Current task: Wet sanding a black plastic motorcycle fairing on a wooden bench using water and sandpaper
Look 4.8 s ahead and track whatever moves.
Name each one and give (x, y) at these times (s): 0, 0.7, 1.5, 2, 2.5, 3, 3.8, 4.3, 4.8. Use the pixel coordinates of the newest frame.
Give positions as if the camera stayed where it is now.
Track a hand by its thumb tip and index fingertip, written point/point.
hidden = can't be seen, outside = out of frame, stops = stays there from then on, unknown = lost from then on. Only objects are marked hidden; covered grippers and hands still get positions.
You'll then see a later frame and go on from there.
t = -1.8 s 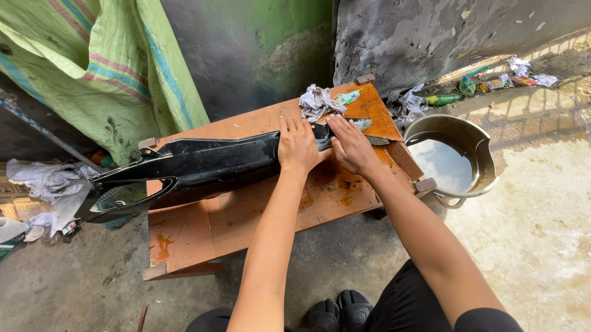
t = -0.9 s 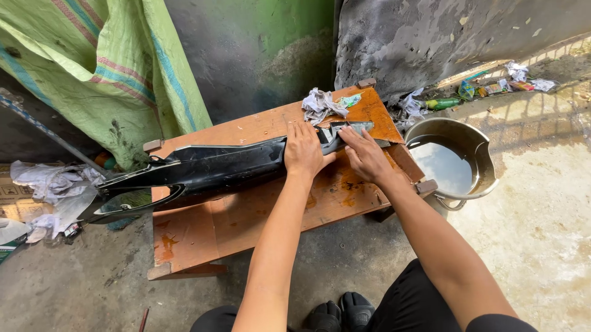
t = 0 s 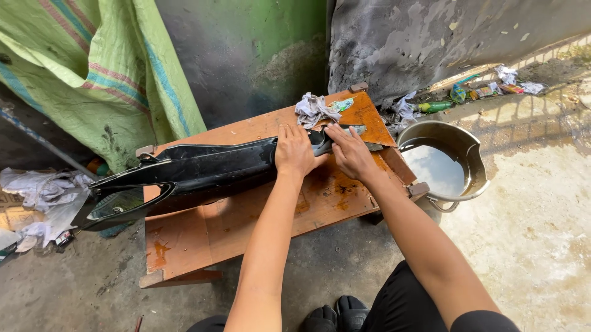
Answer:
right hand: (336, 144)/(325, 128) (348, 146)/(337, 130) (336, 144)/(328, 127) (335, 145)/(325, 130) (339, 144)/(332, 131) (343, 140)/(335, 131) (349, 141)/(340, 131) (349, 137)/(341, 129) (341, 140)/(332, 129)

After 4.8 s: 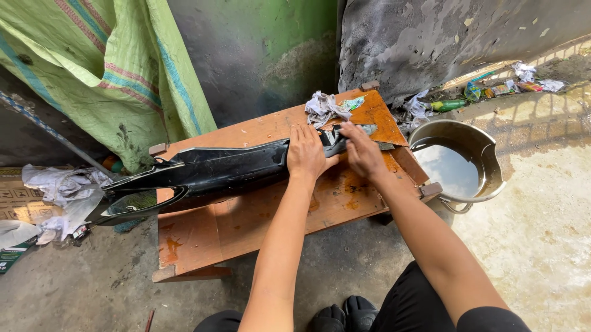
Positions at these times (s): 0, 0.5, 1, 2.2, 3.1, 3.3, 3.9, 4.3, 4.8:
right hand: (349, 140)/(339, 129) (348, 140)/(337, 130) (345, 140)/(335, 130) (359, 138)/(352, 127) (352, 140)/(342, 128) (368, 136)/(362, 124) (355, 138)/(350, 127) stops

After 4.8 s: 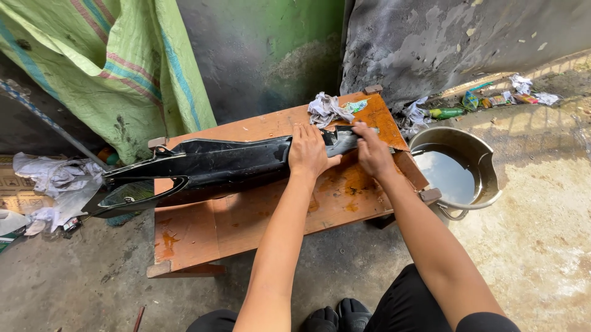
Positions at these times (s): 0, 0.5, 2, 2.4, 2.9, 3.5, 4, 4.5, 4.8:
black plastic motorcycle fairing: (234, 164) (231, 162) (233, 161) (239, 158) (237, 160) (241, 163) (259, 164) (274, 146) (321, 132)
folded dark red sandpaper: hidden hidden hidden (375, 138) (394, 133) (364, 142) (369, 142) (355, 169) (346, 186)
left hand: (341, 158)/(310, 128) (339, 152)/(309, 126) (341, 155)/(310, 127) (340, 156)/(310, 127) (335, 162)/(305, 137) (339, 167)/(313, 148) (295, 197)/(297, 136) (318, 170)/(319, 117) (374, 155)/(376, 96)
right hand: (361, 139)/(351, 128) (343, 143)/(332, 131) (358, 142)/(345, 130) (380, 138)/(377, 127) (391, 133)/(390, 128) (367, 145)/(362, 140) (374, 145)/(369, 140) (369, 166)/(357, 159) (364, 185)/(357, 182)

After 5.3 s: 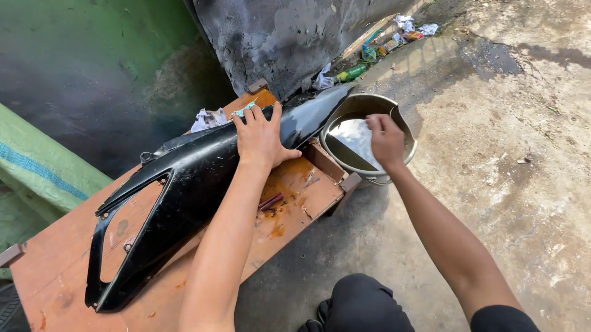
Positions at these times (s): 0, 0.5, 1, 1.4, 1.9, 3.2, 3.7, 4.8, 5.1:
black plastic motorcycle fairing: (224, 161) (223, 161) (225, 159) (224, 163) (225, 160) (199, 166) (201, 168) (204, 164) (206, 163)
left hand: (298, 156)/(274, 104) (293, 160)/(270, 105) (299, 153)/(272, 106) (295, 153)/(265, 110) (297, 152)/(265, 111) (216, 200)/(162, 157) (220, 202)/(165, 159) (223, 201)/(168, 157) (222, 199)/(170, 159)
right hand: (366, 124)/(362, 124) (383, 140)/(378, 141) (341, 75)/(329, 82) (297, 99)/(298, 104) (364, 130)/(367, 131) (189, 157)/(182, 140) (268, 103)/(271, 100) (300, 100)/(308, 90) (256, 134)/(263, 109)

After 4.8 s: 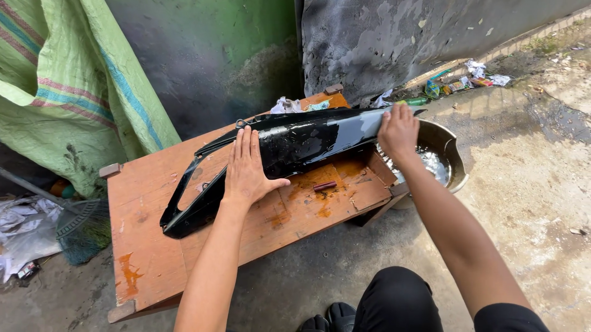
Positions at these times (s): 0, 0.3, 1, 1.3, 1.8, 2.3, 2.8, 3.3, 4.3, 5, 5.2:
black plastic motorcycle fairing: (284, 147) (284, 147) (279, 128) (279, 137) (290, 145) (295, 154) (261, 147) (247, 162) (236, 152) (233, 150) (232, 148)
folded dark red sandpaper: (325, 186) (325, 186) (325, 186) (325, 186) (325, 186) (325, 186) (325, 186) (323, 191) (348, 149) (285, 145) (281, 148)
left hand: (290, 185)/(255, 132) (287, 184)/(255, 134) (269, 166)/(250, 129) (266, 164)/(243, 145) (274, 183)/(248, 160) (308, 175)/(309, 128) (268, 172)/(273, 120) (274, 184)/(267, 135) (275, 158)/(259, 122) (281, 153)/(282, 138) (279, 147)/(280, 140)
right hand: (385, 112)/(393, 105) (337, 132)/(348, 112) (355, 126)/(371, 100) (364, 116)/(363, 107) (345, 154)/(367, 106) (347, 159)/(372, 112) (333, 187)/(331, 179) (335, 194)/(324, 188) (347, 150)/(350, 135) (290, 149)/(289, 133) (288, 144)/(285, 141)

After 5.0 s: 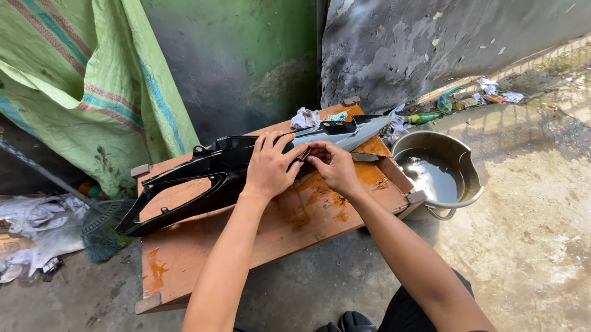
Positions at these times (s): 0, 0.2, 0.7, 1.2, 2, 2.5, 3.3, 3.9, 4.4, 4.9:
black plastic motorcycle fairing: (254, 157) (253, 156) (250, 159) (251, 159) (258, 165) (267, 167) (268, 164) (274, 163) (268, 169) (267, 170)
folded dark red sandpaper: (305, 154) (302, 156) (306, 156) (306, 163) (356, 157) (314, 152) (331, 144) (320, 141) (304, 148) (295, 147)
left hand: (299, 161)/(302, 148) (298, 156)/(299, 149) (302, 154)/(300, 150) (302, 160)/(301, 148) (288, 182)/(277, 138) (298, 182)/(275, 141) (294, 180)/(274, 139) (301, 176)/(267, 143) (300, 179)/(264, 147) (298, 178)/(264, 148)
right hand: (308, 158)/(308, 143) (308, 153)/(304, 150) (315, 157)/(306, 152) (310, 165)/(312, 167) (353, 153)/(352, 152) (325, 170)/(313, 152) (340, 165)/(327, 145) (328, 160)/(313, 143) (318, 168)/(304, 148) (313, 167)/(295, 147)

